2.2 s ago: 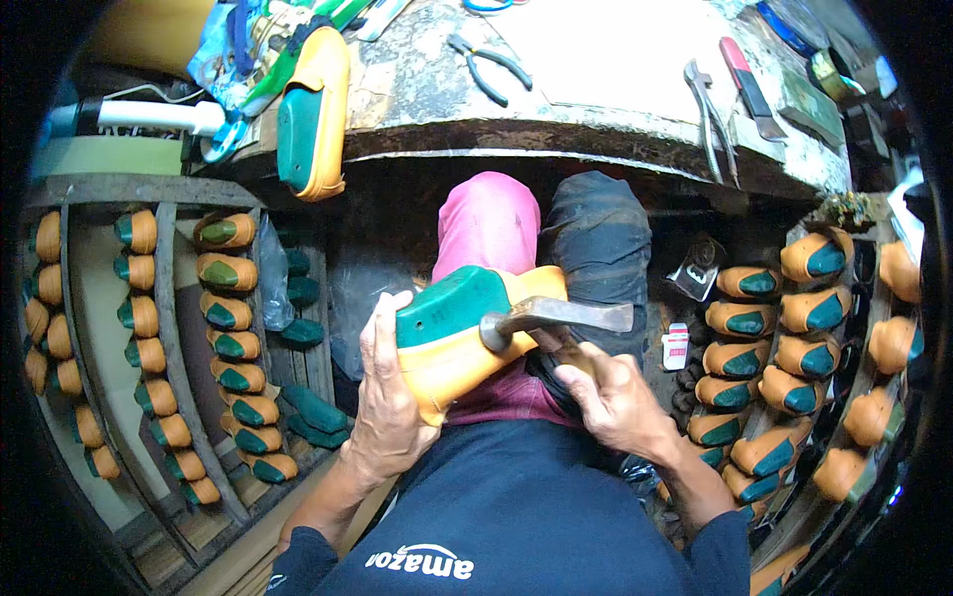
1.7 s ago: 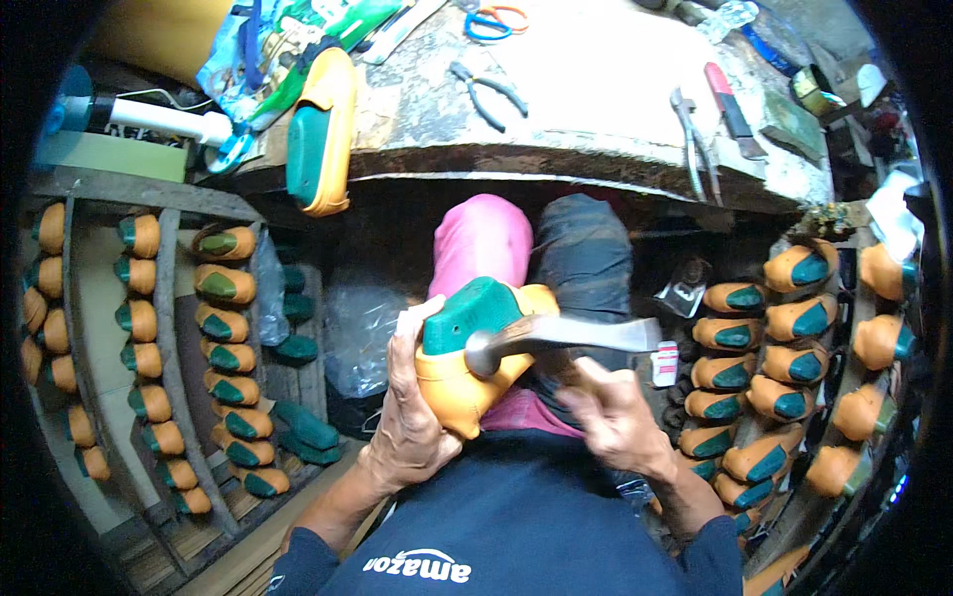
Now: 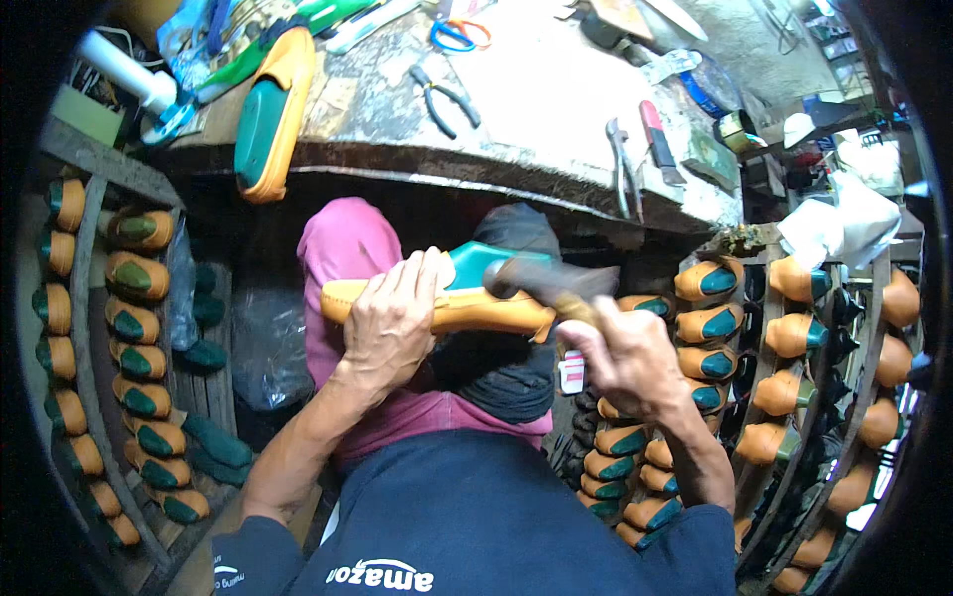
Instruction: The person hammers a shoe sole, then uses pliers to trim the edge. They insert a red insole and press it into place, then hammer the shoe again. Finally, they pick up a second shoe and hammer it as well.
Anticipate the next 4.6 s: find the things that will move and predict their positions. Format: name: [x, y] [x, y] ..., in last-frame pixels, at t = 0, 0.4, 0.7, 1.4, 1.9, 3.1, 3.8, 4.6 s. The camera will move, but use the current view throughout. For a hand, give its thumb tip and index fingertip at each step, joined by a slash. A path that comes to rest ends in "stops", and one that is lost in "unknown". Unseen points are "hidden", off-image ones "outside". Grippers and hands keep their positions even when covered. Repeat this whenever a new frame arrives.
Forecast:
tan leather loafer on a green last: [447, 301] [446, 280] [442, 276] [458, 317] [458, 294] [464, 295] [462, 314] [482, 309]
cobbler's hammer with wooden handle: [558, 289] [529, 273] [531, 260] [599, 305] [585, 313] [588, 327] stops
steel lasting pliers: [624, 167] [624, 167] [624, 167] [624, 167] [624, 167] [634, 151] [555, 279] [526, 316]
left hand: [417, 322]/[432, 252] [431, 316]/[425, 244] [435, 314]/[421, 243] [487, 312]/[459, 239] [486, 248]/[465, 192] [488, 244]/[479, 194] [477, 253]/[486, 223] [516, 301]/[495, 220]
right hand: [551, 329]/[570, 321] [545, 300]/[569, 293] [538, 302]/[560, 301] [590, 327]/[593, 329] [578, 328]/[593, 324] [626, 176]/[622, 187] [523, 306]/[515, 323] [507, 346]/[518, 373]

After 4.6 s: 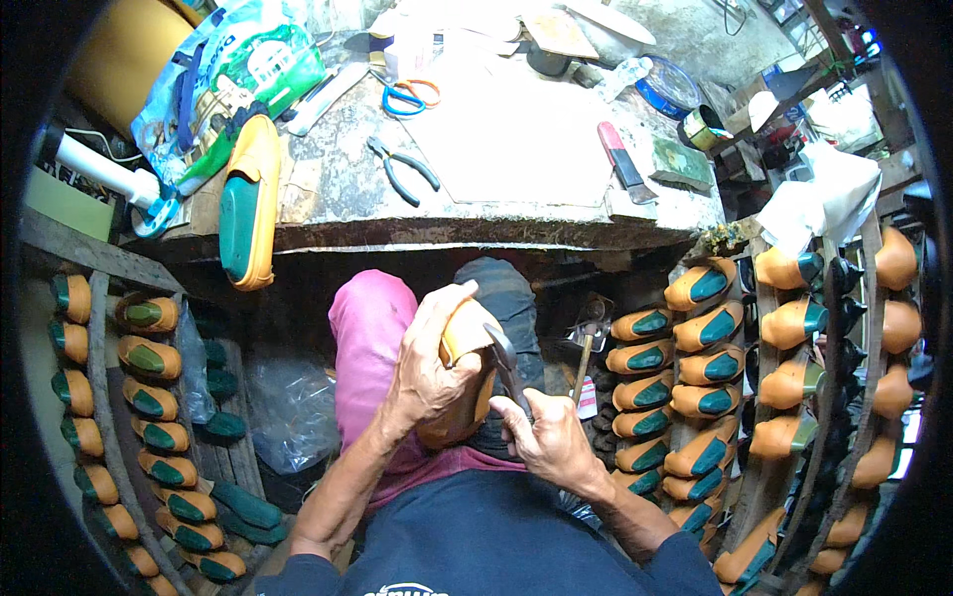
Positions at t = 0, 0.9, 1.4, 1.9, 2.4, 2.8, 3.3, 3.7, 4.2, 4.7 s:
tan leather loafer on a green last: [465, 372] [457, 348] [457, 418] [464, 407] [461, 404] [461, 401] [467, 410] [430, 383] [416, 385] [410, 385]
cobbler's hammer with wooden handle: [584, 361] [584, 361] [584, 361] [584, 361] [584, 361] [584, 361] [586, 347] [592, 342] [492, 366] [492, 364]
steel lasting pliers: [508, 372] [540, 436] hidden hidden hidden [534, 475] stops
left hand: [493, 363]/[467, 285] [472, 375]/[448, 274] [475, 485]/[420, 349] [504, 444]/[454, 352] [494, 423]/[454, 355] [492, 431]/[390, 353] [509, 482]/[443, 356] [400, 384]/[376, 332] [378, 386]/[361, 337] [343, 375]/[349, 334]
right hand: [497, 401]/[512, 423] [536, 455]/[554, 457] [516, 455]/[526, 402] [492, 347]/[443, 328] [484, 352]/[443, 344] [546, 361]/[516, 328] [571, 359]/[586, 366] [582, 372]/[571, 386] [494, 414]/[487, 408] [499, 411]/[494, 402]

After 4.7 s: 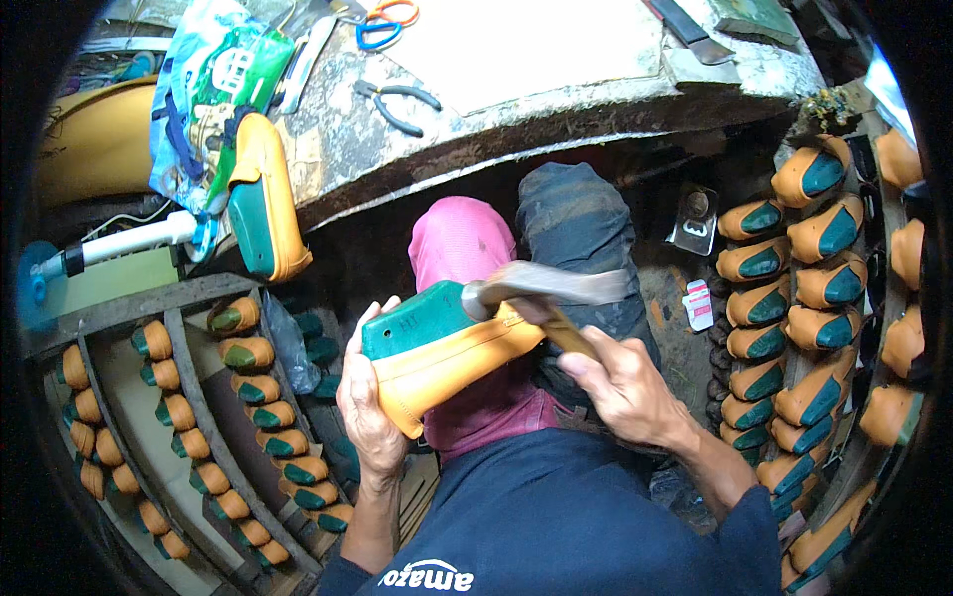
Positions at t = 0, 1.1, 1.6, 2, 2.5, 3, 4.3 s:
tan leather loafer on a green last: [444, 349] [532, 369] [528, 304] [511, 297] [518, 291] [529, 300] [509, 302]
cobbler's hammer with wooden handle: [548, 305] [671, 342] [783, 269] [685, 241] [656, 220] [649, 273] [712, 207]
left hand: [355, 359]/[375, 303] [557, 406]/[503, 293] [530, 333]/[544, 235] [520, 327]/[531, 220] [513, 332]/[532, 220] [512, 335]/[532, 228] [521, 321]/[469, 217]
right hand: [552, 371]/[553, 354] [654, 426]/[642, 418] [772, 358]/[735, 362] [699, 304]/[676, 329] [686, 270]/[700, 277] [669, 298]/[659, 303] [715, 229]/[719, 243]

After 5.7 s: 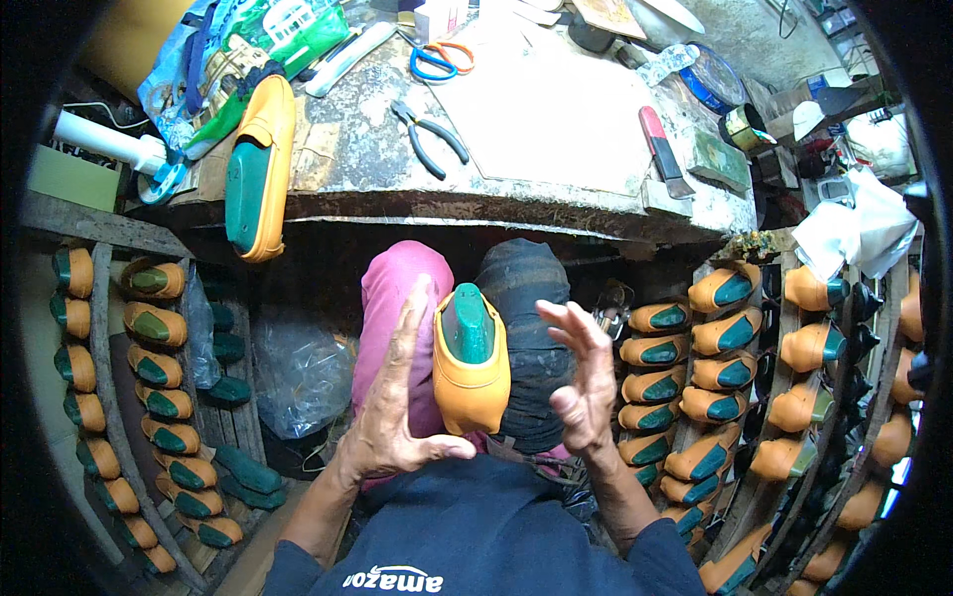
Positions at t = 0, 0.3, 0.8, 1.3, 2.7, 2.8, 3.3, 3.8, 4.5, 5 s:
tan leather loafer on a green last: [471, 361] [479, 359] [433, 350] [479, 329] [502, 288] [502, 285] [492, 334] [474, 360] [493, 372] [456, 336]
steel lasting pliers: [533, 463] [533, 463] [533, 463] [533, 463] hidden hidden hidden hidden [616, 329] [544, 83]
left hand: [478, 457]/[414, 296] [493, 440]/[434, 286] [441, 374]/[401, 307] [507, 400]/[487, 252] [525, 367]/[483, 225] [525, 367]/[486, 223] [503, 389]/[476, 271] [501, 417]/[436, 281] [484, 408]/[522, 337] [536, 360]/[591, 299]
right hand: [553, 393]/[579, 301] [517, 392]/[545, 292] [450, 349]/[459, 279] [503, 286]/[475, 258] unknown

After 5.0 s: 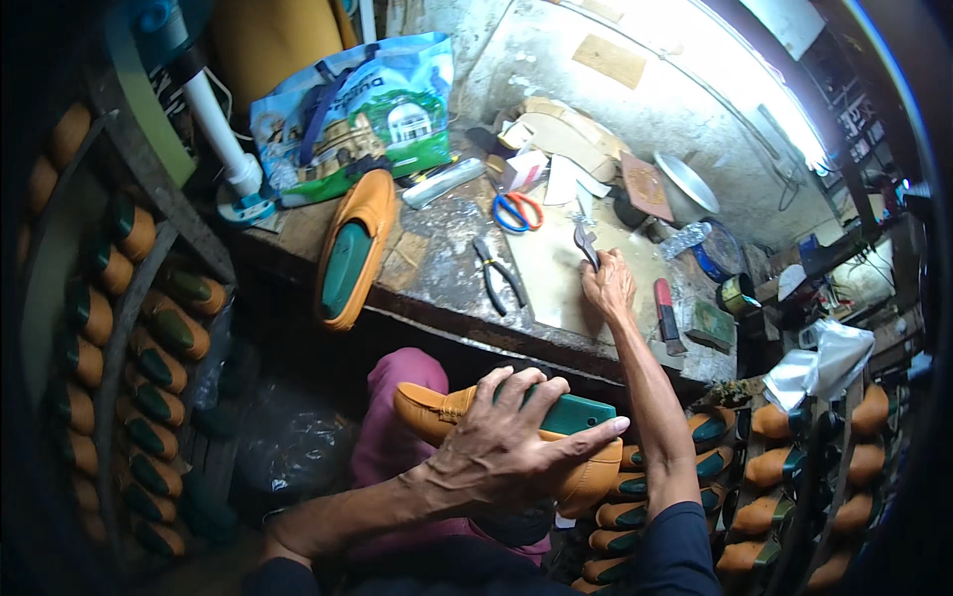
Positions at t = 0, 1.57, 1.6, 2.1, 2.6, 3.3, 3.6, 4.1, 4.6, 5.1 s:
tan leather loafer on a green last: [514, 432] [468, 424] [466, 424] [485, 430] [481, 429] [477, 426] [479, 427] [480, 427] [479, 426] [533, 446]
steel lasting pliers: [588, 249] [576, 298] [583, 303] [600, 433] [597, 430] [578, 458] [572, 449] [580, 448] [565, 451] [627, 312]
left hand: [564, 458]/[617, 415] [497, 457]/[528, 383] [495, 457]/[526, 383] [514, 455]/[542, 399] [512, 460]/[543, 395] [506, 457]/[534, 395] [503, 459]/[536, 395] [501, 454]/[535, 394] [508, 454]/[536, 396] [510, 478]/[541, 374]
right hand: [589, 267]/[596, 264] [578, 314]/[583, 307] [578, 327]/[582, 322] [565, 443]/[565, 446] [564, 440]/[565, 441] [556, 485]/[558, 482] [564, 479]/[568, 482] [567, 480]/[578, 475] [558, 488]/[569, 482] [601, 331]/[604, 336]

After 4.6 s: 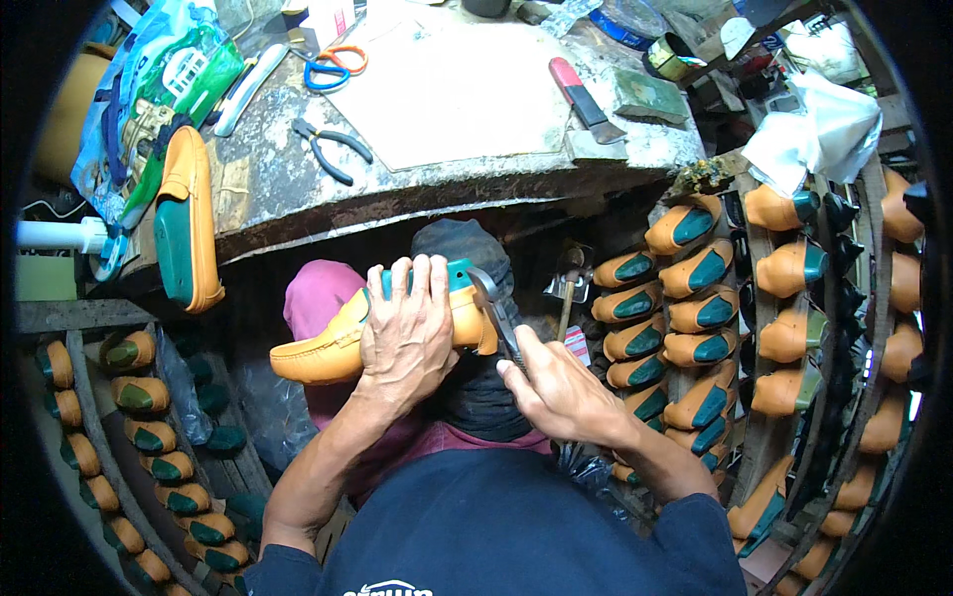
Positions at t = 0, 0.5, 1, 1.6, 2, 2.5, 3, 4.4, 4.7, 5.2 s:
tan leather loafer on a green last: [390, 325] [418, 348] [324, 383] [322, 374] [329, 372] [318, 383] [326, 382] [340, 377] stops
steel lasting pliers: [497, 317] [512, 110] [427, 114] [304, 389] [307, 389] [309, 341] [318, 367] [323, 398] [321, 409] [347, 395]
left hand: [445, 340]/[437, 260] [421, 392]/[372, 248] [361, 441]/[281, 348] [326, 438]/[262, 352] [337, 438]/[268, 357] [339, 441]/[270, 353] [338, 435]/[267, 354] [327, 425]/[266, 349] [325, 419]/[262, 341] [339, 424]/[264, 341]
right hand: [507, 369]/[522, 354] [492, 145]/[500, 149] [451, 146]/[453, 133] [332, 413]/[322, 394] [321, 408]/[332, 400] [331, 399]/[324, 395] [332, 400]/[332, 401] [358, 466]/[351, 434] [345, 454]/[343, 426] [374, 437]/[376, 419]

